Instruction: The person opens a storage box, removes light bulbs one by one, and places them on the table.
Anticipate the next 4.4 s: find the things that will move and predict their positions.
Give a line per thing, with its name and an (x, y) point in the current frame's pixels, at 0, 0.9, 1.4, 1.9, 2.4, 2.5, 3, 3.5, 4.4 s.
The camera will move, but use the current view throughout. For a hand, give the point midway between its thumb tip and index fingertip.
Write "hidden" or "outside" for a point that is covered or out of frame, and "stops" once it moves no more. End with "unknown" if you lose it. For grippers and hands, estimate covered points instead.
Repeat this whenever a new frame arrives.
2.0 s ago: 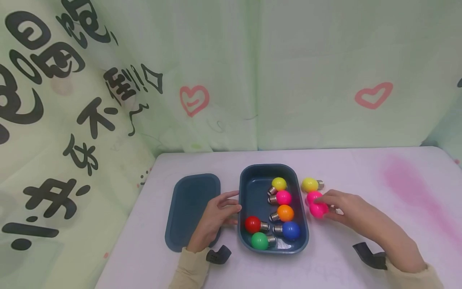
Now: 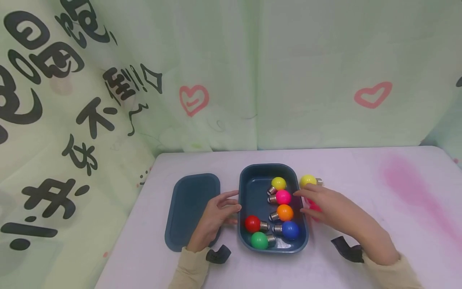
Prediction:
red light bulb: (254, 225) (254, 225) (254, 225) (254, 225) (253, 222) (253, 222) (252, 221) (256, 219) (283, 212)
right hand: (302, 206) (273, 212) (263, 219) (258, 221) (257, 221) (256, 221) (256, 221) (260, 221) (287, 215)

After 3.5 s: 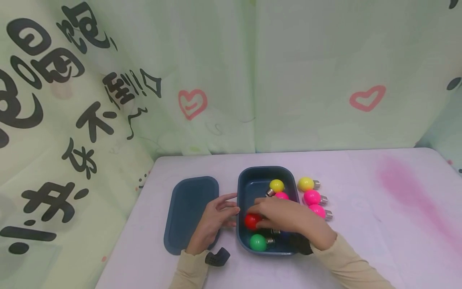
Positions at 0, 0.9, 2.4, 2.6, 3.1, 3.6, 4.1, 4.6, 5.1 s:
red light bulb: (254, 221) (281, 213) (320, 226) (321, 228) (323, 232) (323, 231) (323, 234) (327, 240) (327, 240)
right hand: (258, 222) (285, 216) (321, 230) (322, 233) (324, 235) (325, 233) (324, 233) (312, 226) (292, 229)

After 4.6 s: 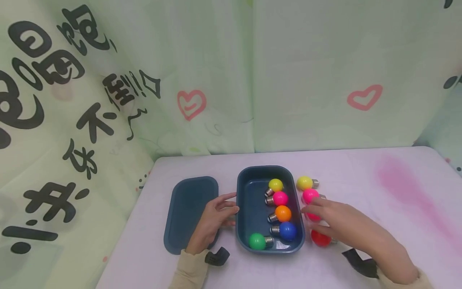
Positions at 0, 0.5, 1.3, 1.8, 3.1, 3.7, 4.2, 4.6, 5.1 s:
green light bulb: (259, 242) (259, 242) (259, 242) (257, 240) (266, 231) (288, 229) (308, 232) (317, 235) (326, 241)
right hand: (310, 225) (291, 227) (266, 234) (262, 237) (270, 234) (291, 234) (310, 237) (318, 243) (327, 246)

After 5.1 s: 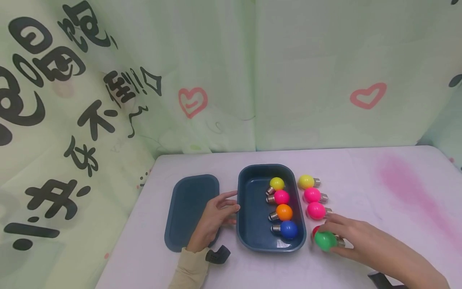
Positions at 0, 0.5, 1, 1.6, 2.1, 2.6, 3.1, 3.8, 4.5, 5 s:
right hand: (328, 245) (328, 248) (328, 250) (328, 249) (323, 244) (312, 231) (298, 229) (287, 231) (286, 234) (285, 234)

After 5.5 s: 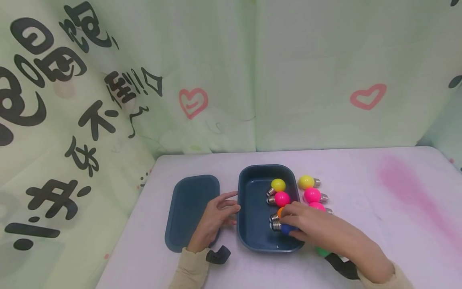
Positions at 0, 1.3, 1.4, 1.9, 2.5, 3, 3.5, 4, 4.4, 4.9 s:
blue light bulb: (285, 227) (335, 218) (339, 219) (354, 225) (363, 228) stops
right hand: (290, 232) (336, 226) (340, 228) (353, 231) (362, 231) (360, 229) (349, 224) (328, 221) (313, 217) (300, 214)

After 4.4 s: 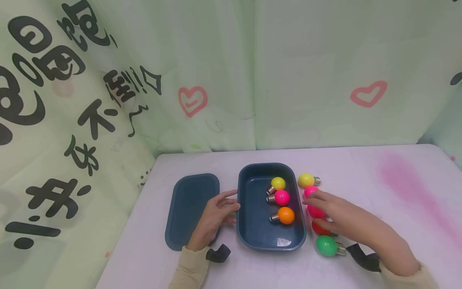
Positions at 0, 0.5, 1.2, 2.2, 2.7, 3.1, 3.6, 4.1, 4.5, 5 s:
orange light bulb: (284, 216) (284, 216) (284, 216) (282, 215) (290, 209) (301, 203) (320, 200) (333, 200) (343, 201) (348, 202)
right hand: (312, 216) (300, 213) (288, 215) (286, 218) (294, 212) (307, 209) (323, 207) (335, 207) (344, 208) (348, 209)

